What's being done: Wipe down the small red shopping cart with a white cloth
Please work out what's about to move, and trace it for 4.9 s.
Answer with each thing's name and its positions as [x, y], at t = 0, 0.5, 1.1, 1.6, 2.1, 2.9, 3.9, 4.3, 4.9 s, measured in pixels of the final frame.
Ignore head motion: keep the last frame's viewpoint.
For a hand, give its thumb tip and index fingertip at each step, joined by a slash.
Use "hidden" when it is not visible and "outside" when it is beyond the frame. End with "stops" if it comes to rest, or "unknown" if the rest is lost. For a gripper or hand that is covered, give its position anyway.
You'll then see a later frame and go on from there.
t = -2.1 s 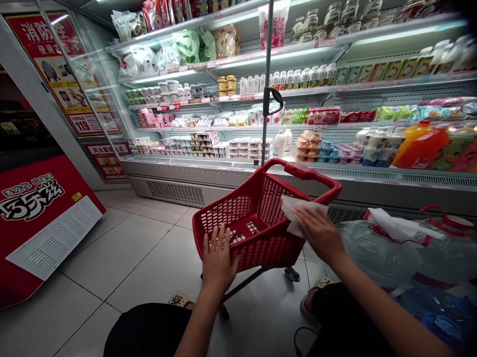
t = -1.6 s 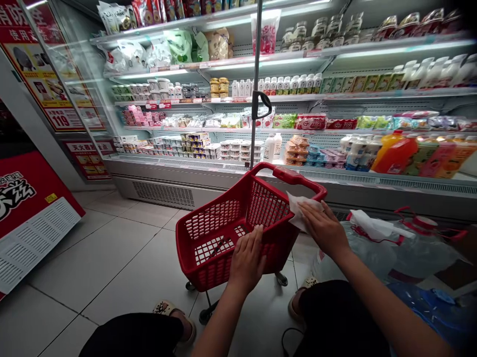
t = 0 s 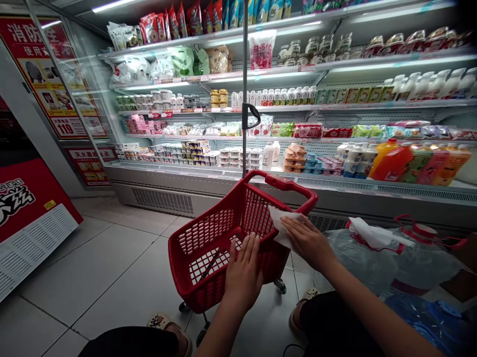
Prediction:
small red shopping cart: [232, 241] [236, 237] [236, 236] [238, 232] [238, 231] [239, 230] [242, 233] [244, 229] [247, 230]
white cloth: [282, 224] [265, 237] [269, 236] [256, 246] [250, 247] [239, 259] [267, 240] [260, 240] [277, 228]
left hand: [258, 268]/[262, 238] [244, 271]/[253, 246] [241, 275]/[251, 248] [241, 271]/[248, 246] [225, 282]/[232, 252] [224, 283]/[231, 254] [211, 277]/[221, 253] [223, 279]/[230, 252] [224, 282]/[234, 256]
right hand: [289, 234]/[278, 220] [273, 243]/[260, 232] [277, 244]/[265, 232] [259, 255]/[247, 243] [251, 257]/[241, 244] [236, 268]/[228, 254] [268, 246]/[257, 234] [260, 248]/[252, 233] [278, 238]/[272, 223]

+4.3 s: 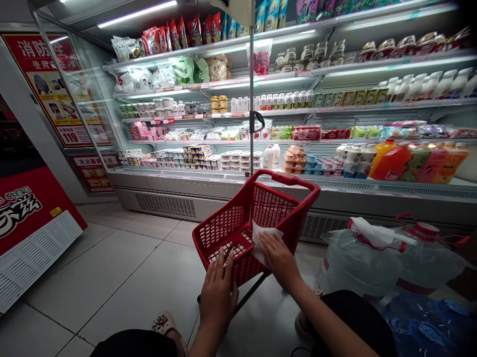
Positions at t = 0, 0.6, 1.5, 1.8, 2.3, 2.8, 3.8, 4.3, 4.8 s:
small red shopping cart: [247, 230] [251, 232] [253, 227] [254, 227] [253, 230] stops
white cloth: [263, 241] [280, 229] [257, 257] [269, 240] [264, 252] [273, 245] [276, 259] [274, 267] [265, 268]
left hand: [229, 279]/[234, 253] [229, 283]/[239, 257] [244, 286]/[248, 260] [241, 274]/[247, 255] [253, 276]/[254, 255] [256, 275]/[253, 250] [245, 271]/[245, 253] [240, 276]/[247, 250] [238, 280]/[242, 254]
right hand: [263, 249]/[255, 234] [281, 239]/[274, 224] [252, 268]/[241, 255] [267, 245]/[259, 233] [271, 249]/[260, 237] [284, 241]/[276, 225] [276, 281]/[266, 263] [252, 284]/[241, 266] [278, 290]/[266, 273]

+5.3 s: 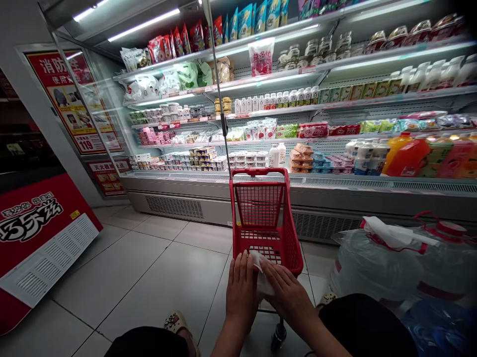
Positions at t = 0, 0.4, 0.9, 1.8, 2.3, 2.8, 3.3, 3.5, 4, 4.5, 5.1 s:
small red shopping cart: [263, 228] [265, 228] [265, 228] [257, 225] [249, 224] [246, 227] [243, 227] [243, 227] [244, 228] [247, 230] [249, 231]
white cloth: [262, 273] [271, 264] [292, 262] [272, 264] [288, 249] [275, 262] [273, 262] [283, 266] [277, 256] [304, 265] [295, 256]
left hand: [251, 282]/[253, 256] [251, 282]/[257, 257] [255, 284]/[257, 258] [256, 285]/[261, 254] [249, 276]/[258, 254] [250, 276]/[261, 258] [256, 277]/[259, 247] [248, 270]/[262, 248] [264, 274]/[265, 243] [260, 270]/[269, 242] [262, 269]/[269, 243]
right hand: [275, 287]/[261, 265] [300, 278]/[277, 265] [288, 290]/[279, 267] [276, 283]/[269, 262] [298, 265]/[291, 246] [292, 276]/[277, 259] [274, 288]/[265, 266] [293, 287]/[282, 266] [272, 275]/[267, 254] [311, 290]/[304, 265] [305, 277]/[294, 255]

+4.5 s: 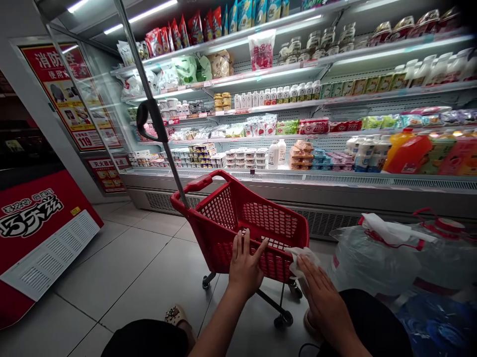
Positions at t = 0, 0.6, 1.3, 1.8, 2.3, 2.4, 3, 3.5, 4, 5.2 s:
small red shopping cart: [244, 226] [247, 227] [247, 227] [250, 230] [253, 231] [254, 230] stops
white cloth: [301, 261] [292, 252] [272, 247] [306, 248] [282, 245] [288, 245] [262, 246] [265, 245] [280, 245] [260, 241]
left hand: [258, 266]/[266, 238] [259, 264]/[266, 239] [249, 262]/[259, 236] [250, 266]/[258, 236] [242, 259]/[256, 233] [242, 257]/[251, 230] [236, 257]/[248, 231] [245, 254]/[248, 228] [243, 258]/[248, 228] [239, 258]/[249, 232]
right hand: [307, 285]/[301, 261] [301, 273]/[291, 251] [281, 265]/[272, 246] [311, 267]/[311, 245] [288, 263]/[285, 242] [293, 260]/[291, 240] [267, 256]/[261, 237] [253, 254]/[246, 235] [285, 257]/[283, 236] [269, 255]/[261, 236]

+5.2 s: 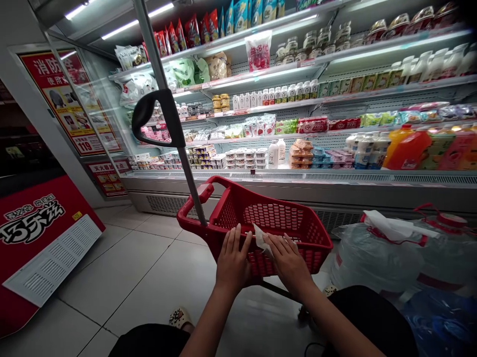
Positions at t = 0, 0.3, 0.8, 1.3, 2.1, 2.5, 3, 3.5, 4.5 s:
small red shopping cart: [255, 227] [255, 227] [254, 227] [253, 227] [247, 228] [247, 226] [245, 224] [240, 224] [233, 224]
white cloth: [262, 241] [285, 246] [287, 244] [258, 246] [257, 245] [285, 246] [282, 252] [271, 252] [284, 247]
left hand: [242, 258]/[251, 232] [245, 260]/[252, 233] [239, 258]/[249, 232] [239, 259]/[249, 232] [251, 260]/[251, 235] [246, 259]/[251, 232] [255, 265]/[258, 236] [246, 262]/[247, 233] [248, 271]/[254, 241]
right hand: [272, 254]/[264, 236] [290, 256]/[283, 237] [295, 259]/[288, 240] [260, 254]/[252, 235] [256, 255]/[250, 236] [294, 263]/[286, 243] [279, 266]/[274, 246] [281, 268]/[270, 248] [287, 250]/[276, 238]

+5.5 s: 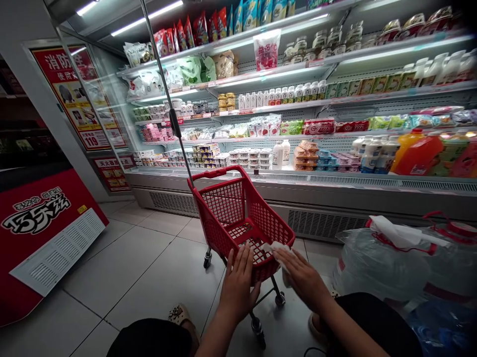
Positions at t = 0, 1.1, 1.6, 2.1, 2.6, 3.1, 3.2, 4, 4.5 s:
small red shopping cart: [240, 221] [244, 225] [240, 233] [238, 234] [235, 238] [244, 230] [247, 229] [266, 227] [273, 226]
white cloth: [277, 253] [273, 257] [271, 262] [266, 247] [251, 288] [244, 263] [255, 246] [283, 231] [267, 250]
left hand: [255, 279]/[257, 250] [246, 282]/[252, 255] [256, 292]/[261, 263] [252, 293]/[260, 265] [236, 288]/[227, 262] [221, 265]/[212, 246] [221, 262]/[212, 244] [249, 258]/[237, 236] [251, 259]/[248, 238]
right hand: [288, 270]/[274, 252] [286, 275]/[267, 260] [292, 284]/[265, 271] [280, 269]/[263, 263] [258, 311]/[238, 294] [255, 278]/[235, 266] [267, 260]/[248, 246] [291, 246]/[279, 228] [278, 264]/[261, 248]

